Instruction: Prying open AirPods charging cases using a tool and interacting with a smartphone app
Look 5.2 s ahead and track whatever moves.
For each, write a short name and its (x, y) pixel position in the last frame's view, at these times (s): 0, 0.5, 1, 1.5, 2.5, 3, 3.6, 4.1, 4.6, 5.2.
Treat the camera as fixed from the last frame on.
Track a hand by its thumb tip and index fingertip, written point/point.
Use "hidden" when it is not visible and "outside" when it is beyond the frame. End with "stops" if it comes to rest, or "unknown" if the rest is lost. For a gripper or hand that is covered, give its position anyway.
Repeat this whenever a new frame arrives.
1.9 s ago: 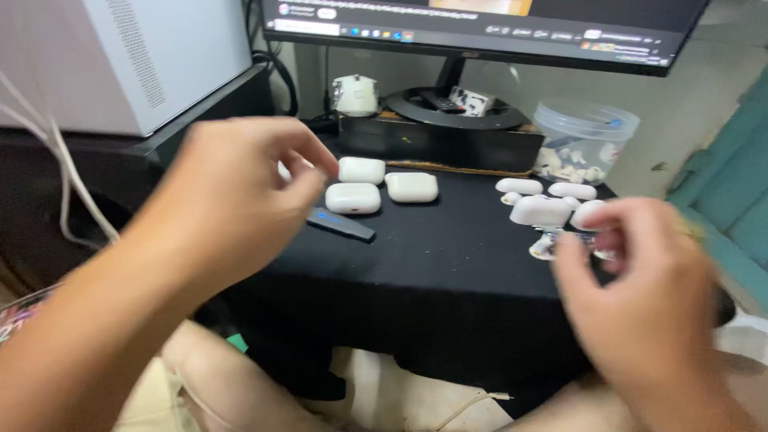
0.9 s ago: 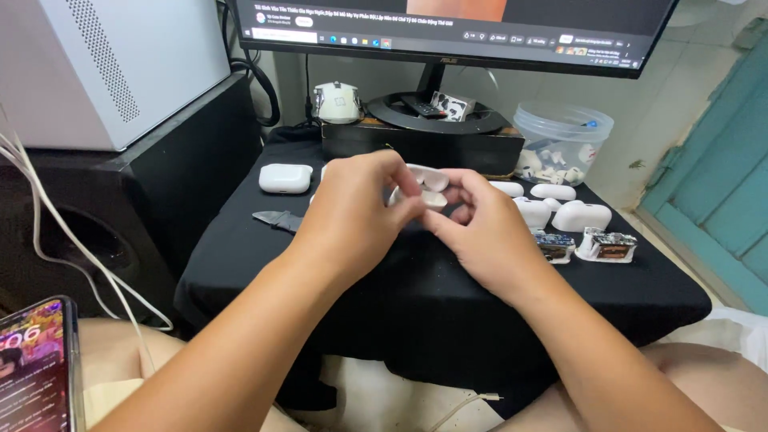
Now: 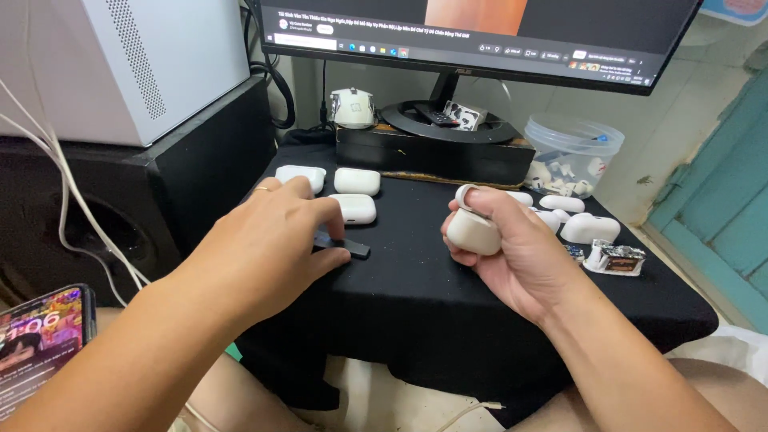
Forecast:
white AirPods charging case: (473, 228) (461, 205) (452, 210) (456, 201) (457, 203) (464, 206) (473, 211) (463, 212) (493, 213) (471, 212)
black iFixit pry tool: (336, 244) (363, 182) (419, 174) (392, 128) (389, 166) (421, 171) (431, 181) (412, 158) (461, 169) (444, 123)
left hand: (348, 258)/(335, 244) (366, 194)/(364, 181) (443, 193)/(440, 185) (407, 137)/(413, 164) (419, 149)/(408, 157) (452, 168)/(446, 161) (465, 176)/(459, 173) (445, 152)/(436, 154) (485, 167)/(473, 171) (470, 130)/(460, 131)
right hand: (467, 195)/(457, 204) (477, 179)/(463, 206) (477, 176)/(435, 179) (475, 180)/(436, 197) (485, 174)/(440, 200) (485, 172)/(437, 195) (481, 181)/(434, 197) (493, 161)/(442, 205) (487, 175)/(470, 220) (483, 181)/(471, 216)

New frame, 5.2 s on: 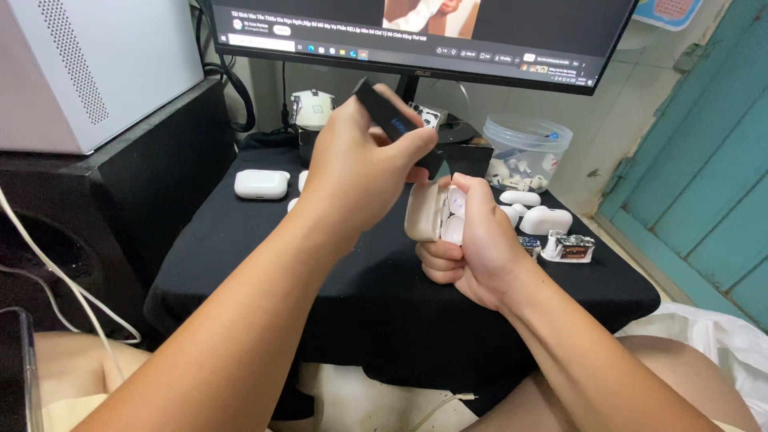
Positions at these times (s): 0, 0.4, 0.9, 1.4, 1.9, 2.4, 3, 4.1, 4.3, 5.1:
white AirPods charging case: (433, 212) (427, 215) (436, 209) (446, 211) (444, 211) (438, 211) (433, 209) (421, 215) (414, 211) (407, 218)
black iFixit pry tool: (401, 127) (396, 119) (407, 113) (403, 159) (398, 154) (431, 127) (428, 109) (381, 138) (357, 138) (351, 139)
left hand: (428, 133)/(417, 134) (424, 124)/(415, 121) (432, 117)/(419, 119) (429, 156)/(418, 166) (427, 153)/(416, 161) (455, 146)/(443, 140) (456, 121)/(446, 115) (401, 128)/(400, 150) (379, 128)/(381, 132) (373, 126)/(368, 139)
right hand: (444, 182)/(434, 216) (437, 179)/(431, 224) (452, 179)/(430, 217) (454, 175)/(431, 212) (454, 174)/(436, 208) (451, 176)/(434, 200) (455, 176)/(441, 220) (437, 166)/(414, 204) (427, 192)/(407, 207) (419, 181)/(401, 213)

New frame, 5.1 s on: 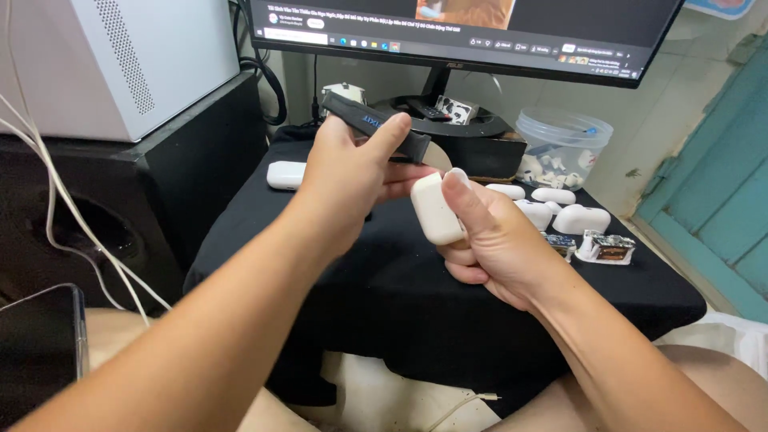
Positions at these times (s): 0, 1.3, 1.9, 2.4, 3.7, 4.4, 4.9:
white AirPods charging case: (438, 209) (470, 223) (475, 227) (476, 231) (474, 223) (475, 221) (486, 222)
black iFixit pry tool: (384, 128) (408, 141) (412, 143) (422, 134) hidden hidden (438, 192)
left hand: (406, 115)/(400, 129) (443, 151)/(428, 150) (448, 153)/(433, 153) (450, 144)/(431, 142) (410, 360)/(405, 365) (363, 345)/(361, 341) (494, 259)/(456, 310)
right hand: (451, 171)/(431, 204) (468, 175)/(427, 191) (477, 167)/(441, 201) (474, 176)/(444, 208) (476, 175)/(445, 191) (480, 174)/(447, 190) (472, 180)/(456, 258)

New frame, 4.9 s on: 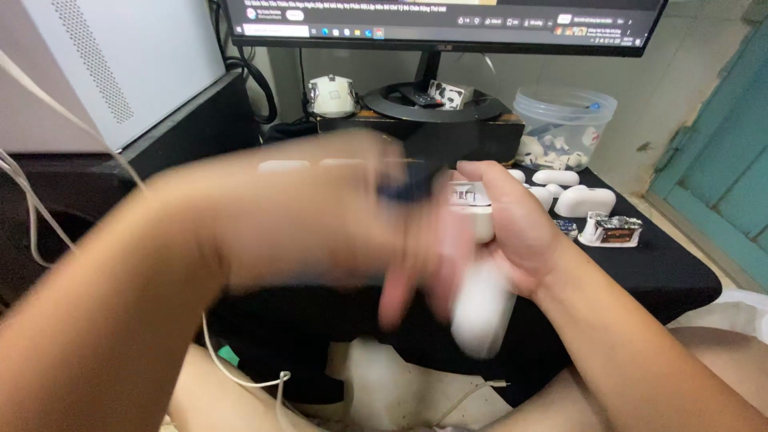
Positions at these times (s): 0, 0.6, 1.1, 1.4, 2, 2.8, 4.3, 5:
white AirPods charging case: (470, 214) (463, 218) (466, 217) (464, 214) (469, 212) (465, 219) (448, 211) (436, 211)
black iFixit pry tool: (408, 187) (396, 163) (388, 147) (384, 139) (402, 136) (410, 119) (401, 123) (437, 116)
white case lid shell: (468, 193) (462, 195) (466, 193) (462, 191) (467, 188) (462, 195) (425, 156) (444, 154)
left hand: (466, 255)/(434, 310) (431, 173)/(445, 180) (453, 146)/(434, 154) (391, 155)/(370, 189) (439, 164)/(435, 145) (442, 145)/(430, 134) (391, 155)/(390, 153) (440, 159)/(428, 146)
right hand: (455, 169)/(440, 253) (469, 171)/(424, 187) (493, 142)/(436, 181) (478, 152)/(436, 183) (476, 151)/(435, 184) (462, 169)/(425, 197) (433, 163)/(421, 180) (397, 202)/(410, 203)

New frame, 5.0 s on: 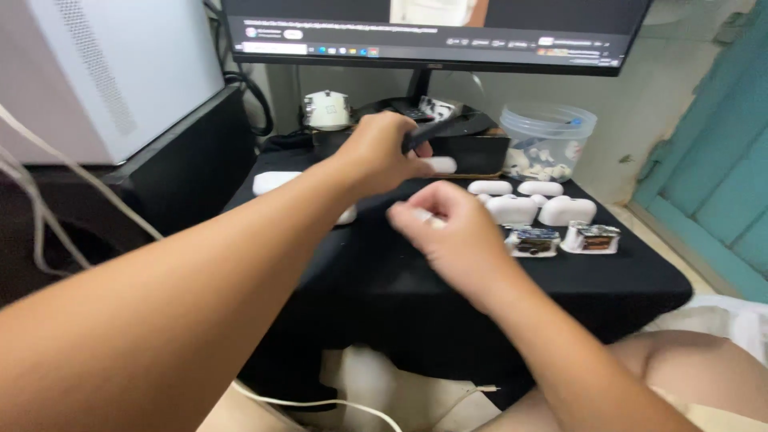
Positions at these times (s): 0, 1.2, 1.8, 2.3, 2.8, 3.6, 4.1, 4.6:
white AirPods charging case: (430, 218) (414, 234) stops
black iFixit pry tool: (430, 130) (364, 221) (288, 242) stops
smartphone in clear case: (49, 368) (49, 368) (49, 368) outside outside outside outside outside
white case lid shell: (437, 164) (431, 190) stops
left hand: (433, 169)/(422, 157) (366, 226)/(356, 205) unknown
right hand: (393, 209)/(405, 211) (635, 247)/(619, 237) unknown

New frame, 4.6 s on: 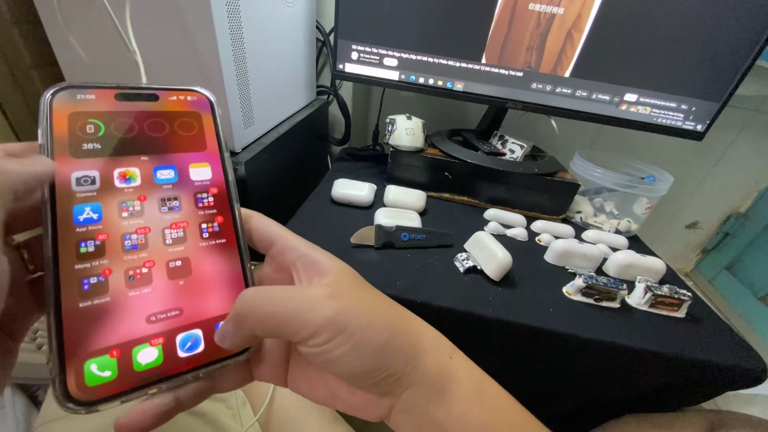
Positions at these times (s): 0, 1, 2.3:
smartphone in clear case: (150, 246) (168, 246) (180, 242)
left hand: (89, 177)/(99, 167) (171, 190)/(127, 154) (89, 194)/(105, 164)
right hand: (213, 345)/(146, 230) (209, 297)/(164, 238) (240, 275)/(191, 243)

